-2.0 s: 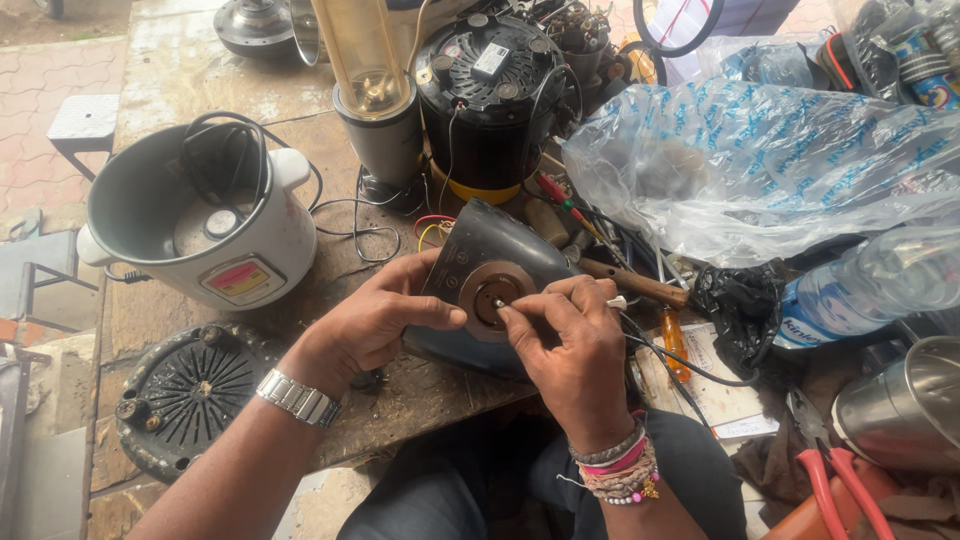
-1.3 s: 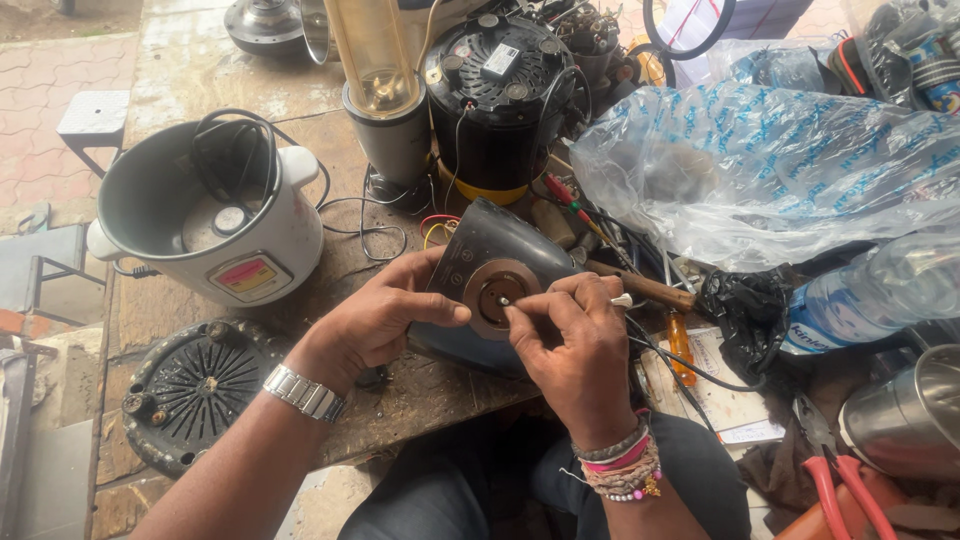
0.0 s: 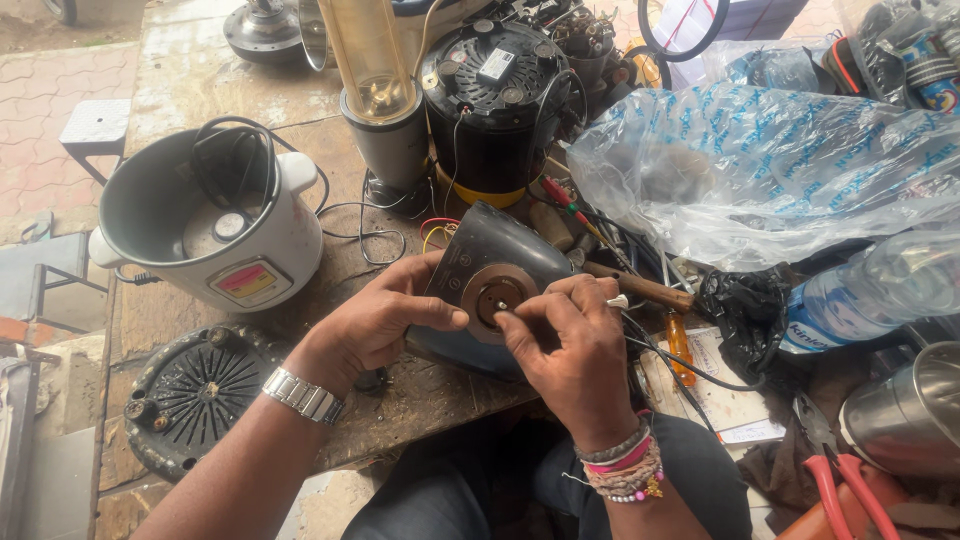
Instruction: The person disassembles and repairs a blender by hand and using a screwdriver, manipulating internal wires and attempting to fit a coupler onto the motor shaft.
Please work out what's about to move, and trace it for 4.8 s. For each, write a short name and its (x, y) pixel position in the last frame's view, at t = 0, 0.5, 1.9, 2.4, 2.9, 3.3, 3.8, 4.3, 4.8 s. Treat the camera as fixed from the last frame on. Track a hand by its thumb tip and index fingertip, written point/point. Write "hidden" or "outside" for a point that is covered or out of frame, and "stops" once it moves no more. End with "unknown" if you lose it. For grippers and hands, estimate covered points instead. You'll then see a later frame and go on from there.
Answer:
right hand: (506, 318)/(525, 311) (512, 319)/(522, 309) (513, 322)/(521, 311) (512, 316)/(527, 317) (512, 316)/(526, 316) (510, 316)/(525, 315) (515, 318)/(529, 318) (515, 318)/(525, 313) (394, 407)/(397, 392)

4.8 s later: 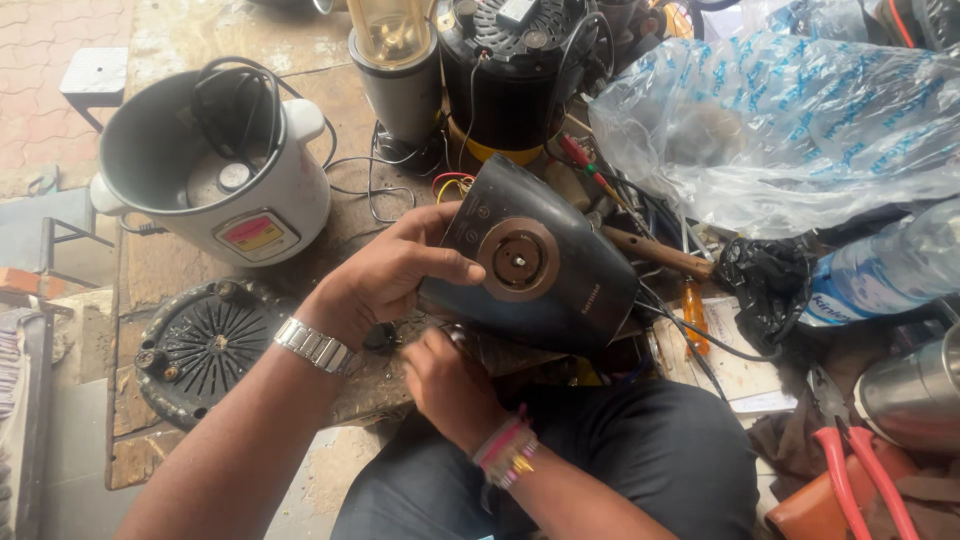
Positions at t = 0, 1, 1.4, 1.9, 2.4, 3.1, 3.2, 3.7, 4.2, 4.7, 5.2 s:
black blender base with copper dial ring: (534, 262) (528, 261) (529, 259) (525, 249) stops
right hand: (403, 372)/(406, 357) (420, 349)/(420, 330) (450, 406)/(442, 398) (521, 263)/(529, 249) (510, 261)/(518, 249) (516, 271)/(520, 242) (510, 269)/(515, 248) (504, 266)/(517, 253) (506, 266)/(518, 255) (507, 264)/(521, 258) (512, 270)/(520, 255)

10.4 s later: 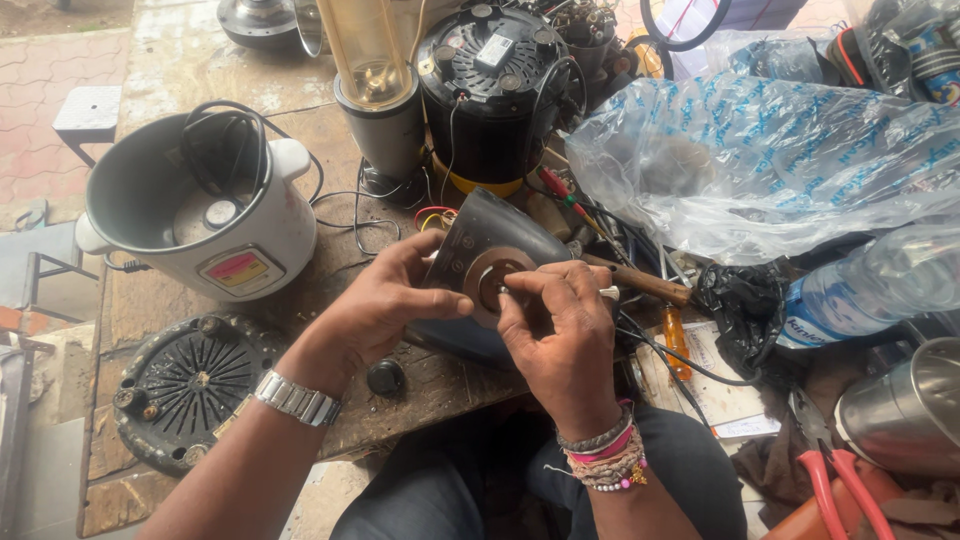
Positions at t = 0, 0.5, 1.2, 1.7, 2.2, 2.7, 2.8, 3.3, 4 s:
small metal screw: (502, 288) (488, 273) (490, 274) (492, 275) (490, 275) (488, 276) (488, 277) (486, 279) hidden
left hand: (464, 306)/(474, 249) (474, 286)/(475, 245) stops
right hand: (504, 299)/(514, 283) (497, 295)/(508, 283) (489, 290)/(501, 280) (487, 289)/(504, 286) (490, 294)/(504, 284) (488, 294)/(499, 285) (487, 293)/(501, 287) (485, 292)/(501, 291) (547, 273)/(557, 265)

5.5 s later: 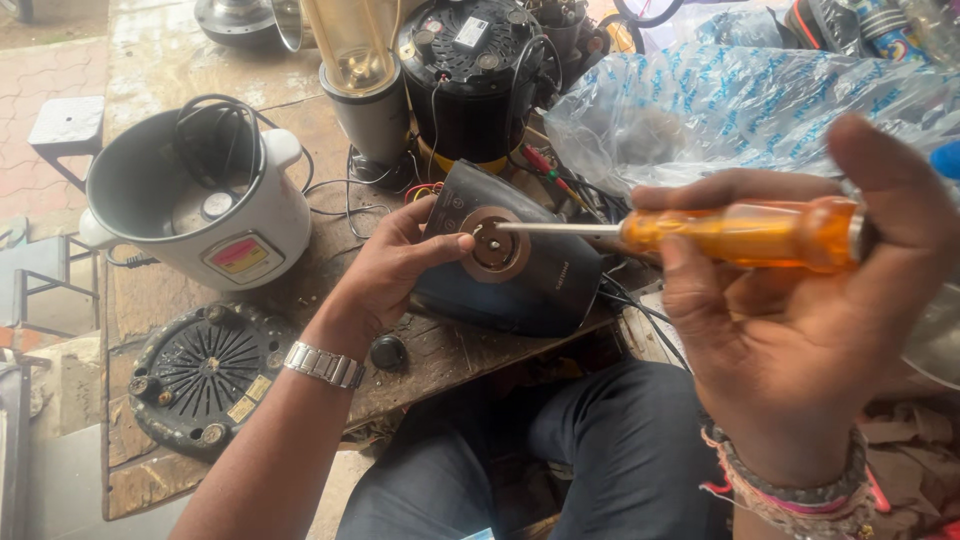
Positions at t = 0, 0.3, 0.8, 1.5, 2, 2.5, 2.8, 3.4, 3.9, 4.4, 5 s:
orange-handled screwdriver: (682, 235) (659, 227) (650, 219) (597, 201) (611, 188) (594, 193) (604, 200) (596, 202) (587, 217) (661, 239) (651, 245)
right hand: (674, 238)/(824, 158) (641, 238)/(772, 156) (627, 231)/(737, 134) (554, 254)/(601, 123) (548, 238)/(614, 101) (560, 233)/(599, 104) (577, 238)/(621, 122) (571, 237)/(611, 122) (567, 239)/(634, 109) (653, 251)/(751, 137) (645, 253)/(737, 142)

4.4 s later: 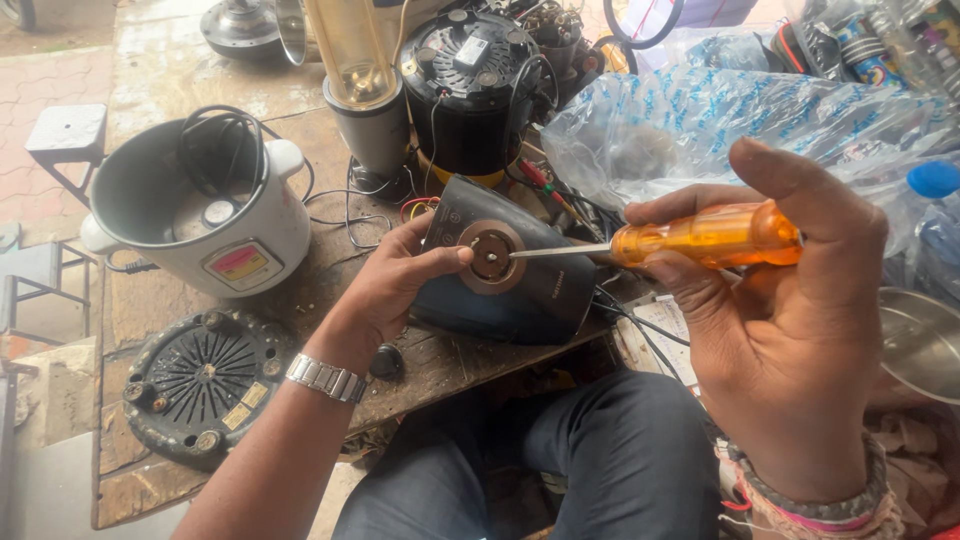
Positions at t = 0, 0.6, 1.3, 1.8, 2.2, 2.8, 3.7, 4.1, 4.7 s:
orange-handled screwdriver: (657, 245) (648, 249) (670, 217) (634, 248) (622, 239) (616, 235) (650, 234) (738, 258) (675, 285)
left hand: (467, 255)/(474, 215) (467, 255)/(474, 217) (469, 255)/(476, 216) (467, 255)/(476, 214) (469, 255)/(477, 218) (465, 254)/(473, 215) (464, 252)/(473, 219) (464, 249)/(470, 213) (469, 224)/(477, 198)
right hand: (648, 259)/(737, 154) (640, 260)/(724, 158) (677, 211)/(772, 126) (646, 300)/(707, 188) (612, 270)/(666, 176) (615, 269)/(655, 182) (662, 236)/(759, 169) (764, 267)/(808, 261) (485, 360)/(483, 357)

